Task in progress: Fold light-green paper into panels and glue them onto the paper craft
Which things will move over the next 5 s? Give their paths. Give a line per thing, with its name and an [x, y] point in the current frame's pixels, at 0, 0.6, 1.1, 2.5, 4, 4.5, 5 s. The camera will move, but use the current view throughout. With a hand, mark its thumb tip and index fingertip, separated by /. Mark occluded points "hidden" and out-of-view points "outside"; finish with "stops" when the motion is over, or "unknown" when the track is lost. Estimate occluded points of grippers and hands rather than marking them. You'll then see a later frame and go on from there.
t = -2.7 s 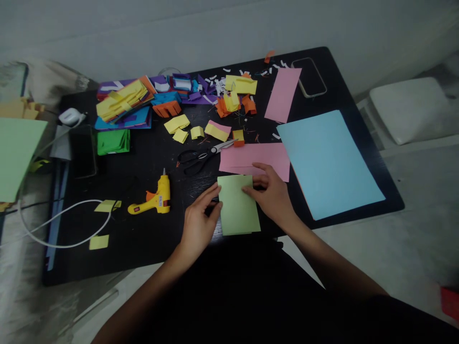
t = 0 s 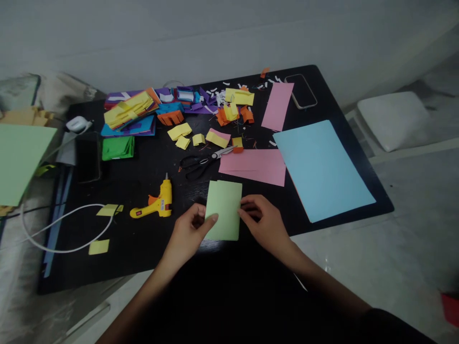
light-green folded paper craft with colored tiles: [223, 210] [225, 209] [229, 212] [233, 211] [233, 211] [226, 212] [224, 212]
yellow hot glue gun: [158, 203] [158, 203] [159, 202] [195, 216] [203, 204] [161, 195] [167, 196]
left hand: [216, 215]/[211, 220] [221, 232]/[232, 216] [159, 211]/[158, 191] [197, 224]/[189, 227] [206, 214]/[205, 205] [164, 207]/[164, 197] [194, 211]/[199, 203]
right hand: [240, 208]/[241, 203] [230, 216]/[246, 187] [246, 210]/[249, 184] [248, 209]/[248, 187] [249, 210]/[249, 188] [245, 207]/[248, 189] [236, 216]/[236, 202]

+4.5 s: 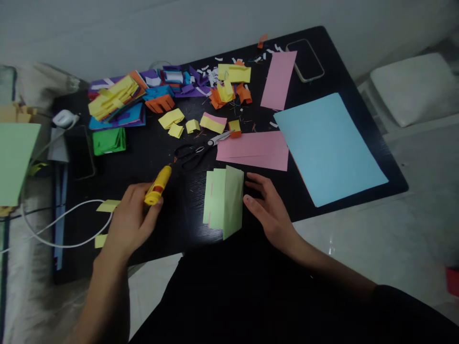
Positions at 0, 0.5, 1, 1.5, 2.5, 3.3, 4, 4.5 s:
left hand: [161, 199]/[160, 189] [192, 201]/[196, 193] [219, 199]/[215, 192] [213, 200]/[215, 196] [218, 191]/[211, 194] [224, 193]/[217, 192] [222, 193]/[217, 198] [221, 193]/[216, 198]
right hand: [244, 195]/[247, 176] [235, 205]/[235, 190] [238, 203]/[238, 188] [236, 203]/[234, 191] [244, 219]/[235, 202] [242, 228]/[232, 207] [237, 236]/[232, 207] [249, 223]/[243, 201]

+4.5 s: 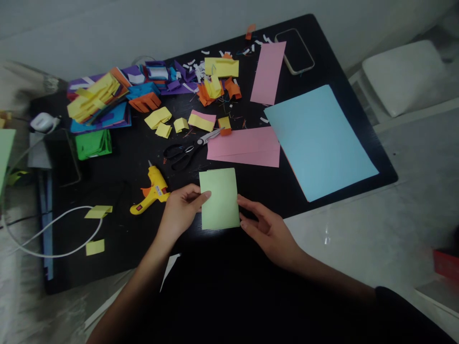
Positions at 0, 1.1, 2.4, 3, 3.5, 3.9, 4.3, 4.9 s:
left hand: [213, 193]/[208, 198] [212, 200]/[208, 200] [215, 194]/[209, 193] [214, 186]/[209, 196] [213, 189]/[198, 177] [212, 190]/[208, 189] [212, 182]/[198, 173] [219, 182]/[205, 178]
right hand: [241, 222]/[235, 201] [242, 221]/[236, 202] [240, 191]/[231, 174] [236, 188]/[226, 176] [224, 194]/[211, 177] [217, 200]/[212, 175] [219, 208]/[214, 181] [219, 215]/[214, 189]

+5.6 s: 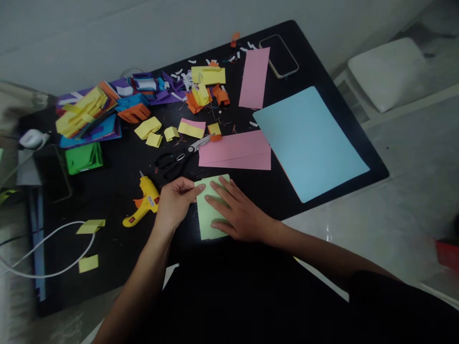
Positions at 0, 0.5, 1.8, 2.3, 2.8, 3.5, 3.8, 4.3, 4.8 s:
light-green folded paper craft with colored tiles: [214, 206] [216, 207] [220, 220] [214, 209] [196, 197] [209, 208] [209, 205] stops
left hand: [209, 186]/[198, 190] [207, 188]/[194, 182] [184, 220]/[188, 202] [196, 223]/[186, 191] [187, 207]/[181, 195] [201, 215]/[198, 208] [194, 207]/[188, 200] [215, 216]/[208, 193] [220, 223]/[208, 195]
right hand: [211, 226]/[205, 199] [209, 242]/[208, 198] [229, 240]/[216, 224] [236, 209]/[224, 195] [212, 205]/[210, 189] [219, 210]/[218, 200] [220, 201]/[224, 190] [224, 208]/[205, 195] [224, 221]/[206, 200]

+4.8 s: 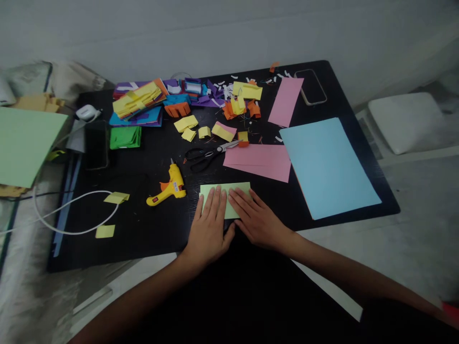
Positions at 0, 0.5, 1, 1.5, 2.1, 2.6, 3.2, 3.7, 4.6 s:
light-green folded paper craft with colored tiles: [225, 201] [226, 200] [227, 200] [231, 204] [232, 210] [231, 219] [233, 229] [228, 226] [227, 209]
left hand: [232, 221]/[228, 191] [213, 220]/[223, 208] [200, 214]/[198, 200] [210, 208]/[203, 191] [209, 222]/[208, 217] [211, 238]/[219, 231] [208, 258]/[219, 254] [198, 245]/[212, 243] [177, 219]/[183, 205]
right hand: [236, 220]/[225, 196] [242, 215]/[230, 197] [250, 204]/[251, 178] [244, 204]/[242, 183] [251, 217]/[254, 207] [254, 240]/[247, 236] [265, 284]/[251, 256] [242, 215]/[233, 212] [237, 212]/[228, 208]

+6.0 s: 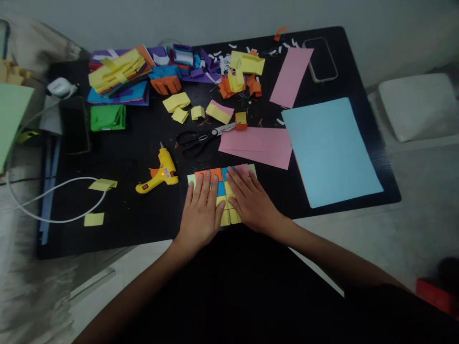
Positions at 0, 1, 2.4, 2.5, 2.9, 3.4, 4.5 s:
light-green folded paper craft with colored tiles: [224, 198] [223, 197] [232, 200] [240, 200] [245, 193] [243, 194] [221, 184]
left hand: [222, 202]/[218, 177] [223, 202]/[218, 176] [195, 193]/[213, 192] [205, 196]/[220, 189] [250, 215]/[252, 195] [219, 194]/[218, 179] [223, 199]/[213, 182]
right hand: [230, 198]/[223, 173] [230, 198]/[223, 173] [248, 195]/[239, 192] [253, 193]/[243, 189] [275, 180]/[270, 171] [256, 192]/[251, 181] [242, 201]/[248, 180]

